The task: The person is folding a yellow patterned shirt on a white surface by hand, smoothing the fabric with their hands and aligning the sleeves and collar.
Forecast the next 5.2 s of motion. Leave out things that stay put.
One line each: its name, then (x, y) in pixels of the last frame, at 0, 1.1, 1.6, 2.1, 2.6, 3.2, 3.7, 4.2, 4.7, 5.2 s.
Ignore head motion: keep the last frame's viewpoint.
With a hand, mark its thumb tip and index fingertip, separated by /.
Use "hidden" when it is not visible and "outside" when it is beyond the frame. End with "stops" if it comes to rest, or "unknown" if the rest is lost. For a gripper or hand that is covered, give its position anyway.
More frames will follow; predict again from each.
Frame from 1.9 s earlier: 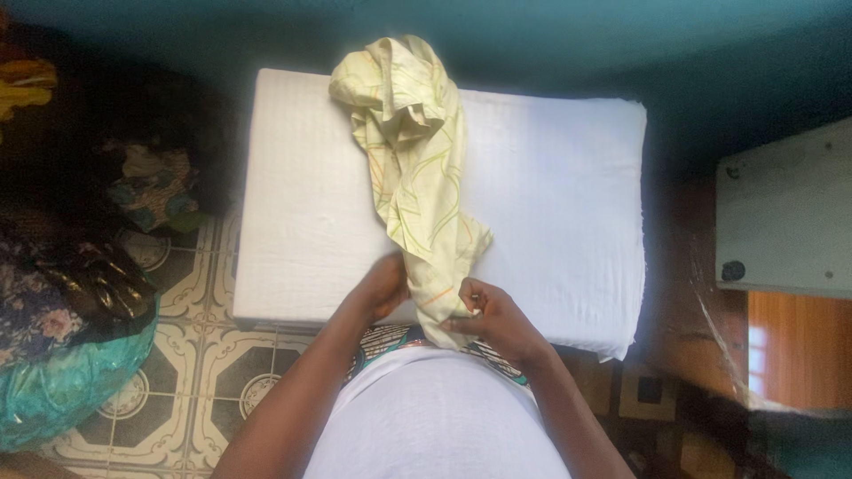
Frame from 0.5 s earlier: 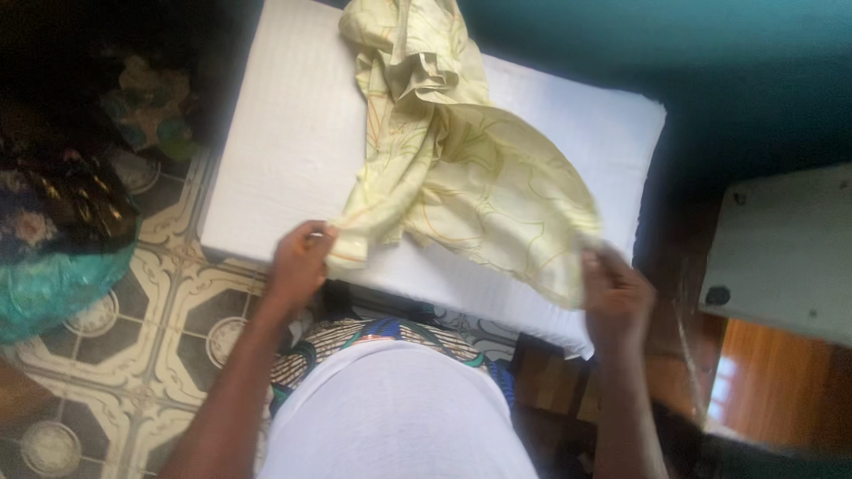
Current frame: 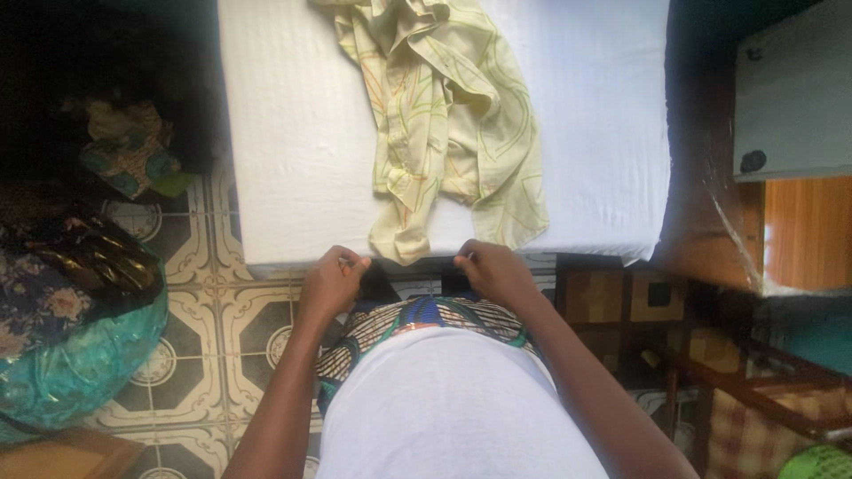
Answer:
yellow patterned shirt: (446, 120) (449, 112) (458, 133) (434, 119) (427, 116) (409, 100) (398, 115) (410, 116) (414, 93) (414, 100)
left hand: (369, 259)/(356, 263) (404, 195)/(404, 196) (356, 69)/(358, 55) (418, 224)/(404, 209) (389, 246)/(386, 242) (385, 246)/(379, 248) (393, 250)/(376, 245) (395, 253)/(375, 240) (394, 248)/(374, 233) (369, 209)/(347, 202)
right hand: (458, 263)/(464, 262) (443, 271)/(441, 268) (425, 242)/(419, 241) (491, 220)/(500, 224) (475, 243)/(485, 235) (441, 108)/(452, 106) (420, 44)/(426, 40) (448, 9)/outside outside (408, 135)/(426, 139)

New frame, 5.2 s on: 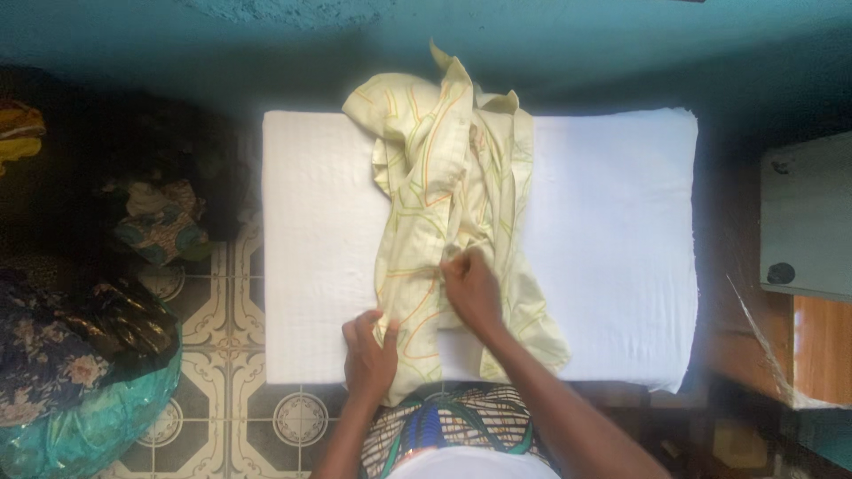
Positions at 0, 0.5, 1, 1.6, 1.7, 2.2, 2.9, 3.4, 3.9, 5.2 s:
yellow patterned shirt: (453, 226) (460, 235) (462, 222) (470, 232) (471, 238) (479, 249) (452, 253) (440, 228) (438, 222) (453, 223)
left hand: (397, 325)/(375, 313) (410, 282)/(401, 283) (450, 282)/(417, 268) (451, 294)/(437, 307) (451, 299)/(439, 304) (447, 292)/(459, 301) (367, 292)/(349, 290) (451, 323)/(449, 316) (483, 299)/(470, 292) (404, 286)/(398, 282)
right hand: (443, 257)/(460, 259) (472, 284)/(482, 295) (495, 283)/(502, 280) (480, 307)/(492, 296) (482, 315)/(479, 300) (490, 319)/(470, 299) (463, 325)/(459, 321) (473, 320)/(491, 315) (475, 321)/(476, 312) (727, 277)/(755, 270)

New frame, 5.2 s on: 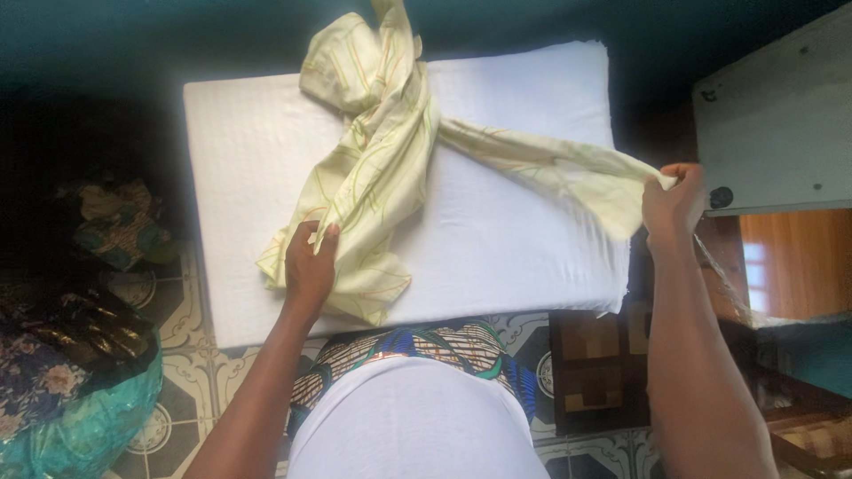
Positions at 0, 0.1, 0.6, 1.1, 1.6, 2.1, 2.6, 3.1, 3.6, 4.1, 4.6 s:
yellow patterned shirt: (379, 166) (376, 166) (407, 184) (424, 179) (424, 215) (423, 195) (415, 226) (401, 214) (382, 211) (382, 226) (436, 299)
left hand: (336, 227)/(334, 228) (348, 229)/(342, 227) (363, 232)/(337, 221) (353, 259)/(335, 246) (352, 319)/(345, 321) (384, 152)/(376, 135) (379, 241)/(387, 220) (315, 182)/(320, 180) (198, 252)/(198, 244) (215, 216)/(218, 208) (267, 327)/(277, 332)
right hand: (641, 186)/(665, 176) (631, 181)/(659, 170) (497, 204)/(494, 201) (518, 275)/(526, 268) (488, 141)/(504, 137) (472, 109)/(485, 110) (482, 283)/(494, 282) (440, 180)/(417, 167) (551, 197)/(546, 191) (459, 165)/(445, 157) (663, 267)/(661, 261)

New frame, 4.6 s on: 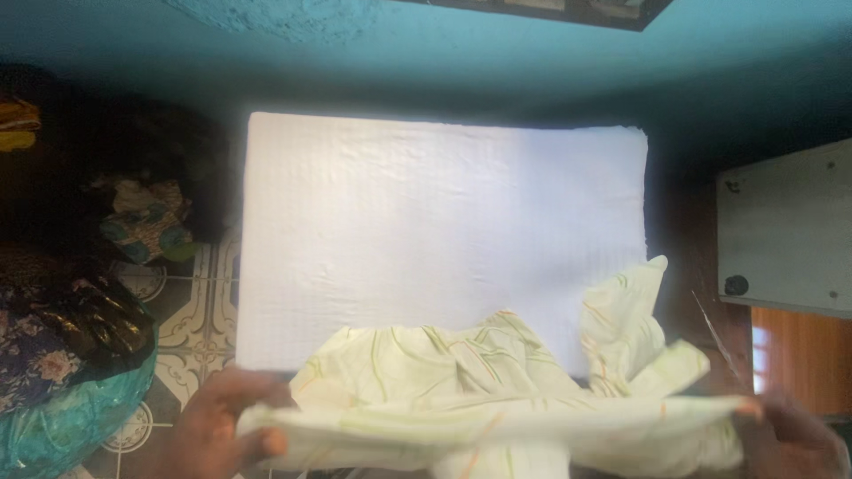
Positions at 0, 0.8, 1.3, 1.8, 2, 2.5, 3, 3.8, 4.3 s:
yellow patterned shirt: (466, 399) (452, 249) (452, 253) (445, 243) (449, 248) (435, 252) (433, 254) (424, 245) (433, 249)
left hand: (293, 426)/(299, 423) (408, 280)/(399, 281) (478, 316)/(472, 318) (493, 269)/(485, 265) (467, 235)/(444, 228) (434, 170)/(417, 151) (494, 355)/(489, 355) (426, 293)/(415, 290) (427, 240)/(415, 246)
right hand: (717, 408)/(712, 398) (532, 273)/(542, 277) (556, 316)/(563, 316) (472, 371)/(479, 355) (488, 370)/(494, 341) (489, 374)/(499, 367) (533, 416)/(530, 415) (446, 353)/(460, 346) (460, 352)/(474, 356)

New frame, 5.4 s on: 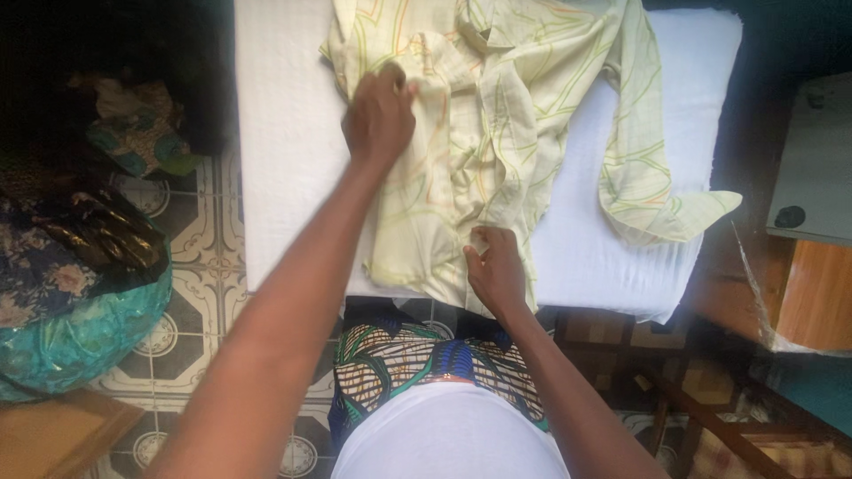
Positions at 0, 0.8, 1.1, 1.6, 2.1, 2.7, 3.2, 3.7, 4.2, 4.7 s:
yellow patterned shirt: (455, 140) (461, 138) (464, 139) (456, 131) (469, 148) (471, 148) (467, 153) (464, 155) (464, 155) (464, 169)
left hand: (410, 91)/(398, 90) (437, 254)/(426, 236) (440, 254)/(430, 233) (443, 254)/(432, 234) (440, 263)/(430, 238) (443, 259)/(434, 235) (436, 252)/(433, 244) (438, 219)/(434, 215) (443, 214)/(434, 207) (443, 222)/(432, 219)
right hand: (468, 252)/(477, 234) (483, 204)/(497, 210) (498, 198)/(504, 198) (507, 119)/(514, 117) (486, 296)/(497, 266) (478, 242)/(487, 226) (470, 206)/(488, 188) (473, 225)/(481, 212) (468, 213)/(479, 207) (483, 224)/(489, 222)

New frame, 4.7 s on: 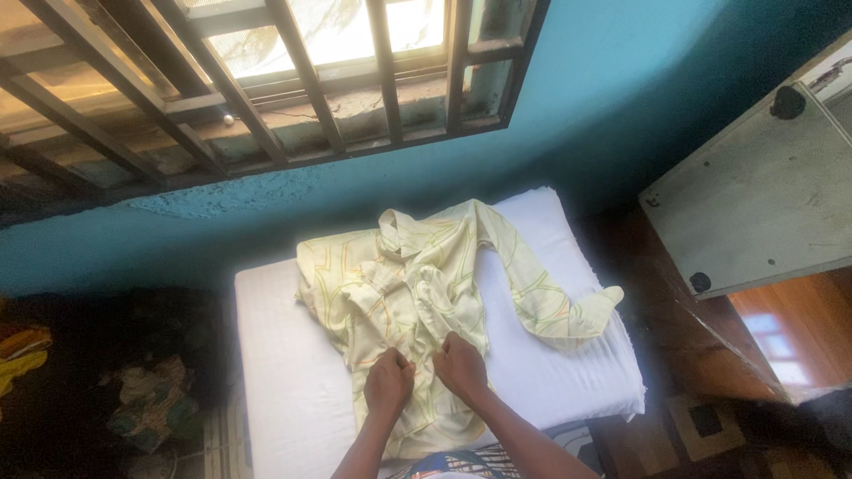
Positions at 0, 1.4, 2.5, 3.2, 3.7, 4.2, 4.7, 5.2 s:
yellow patterned shirt: (413, 319) (418, 299) (406, 298) stops
left hand: (412, 365)/(404, 365) (419, 361)/(419, 355) (422, 356)/(425, 357) (430, 387)/(424, 384) (431, 401)/(429, 396) (417, 371)/(411, 362) (422, 375)/(415, 370) (419, 375)/(415, 372)
right hand: (443, 354)/(447, 351) (431, 361)/(429, 361) (428, 362)/(431, 357) (439, 353)/(438, 347) (429, 381)/(436, 348) (435, 376)/(439, 357) (434, 375)/(439, 368) (434, 376)/(441, 359)

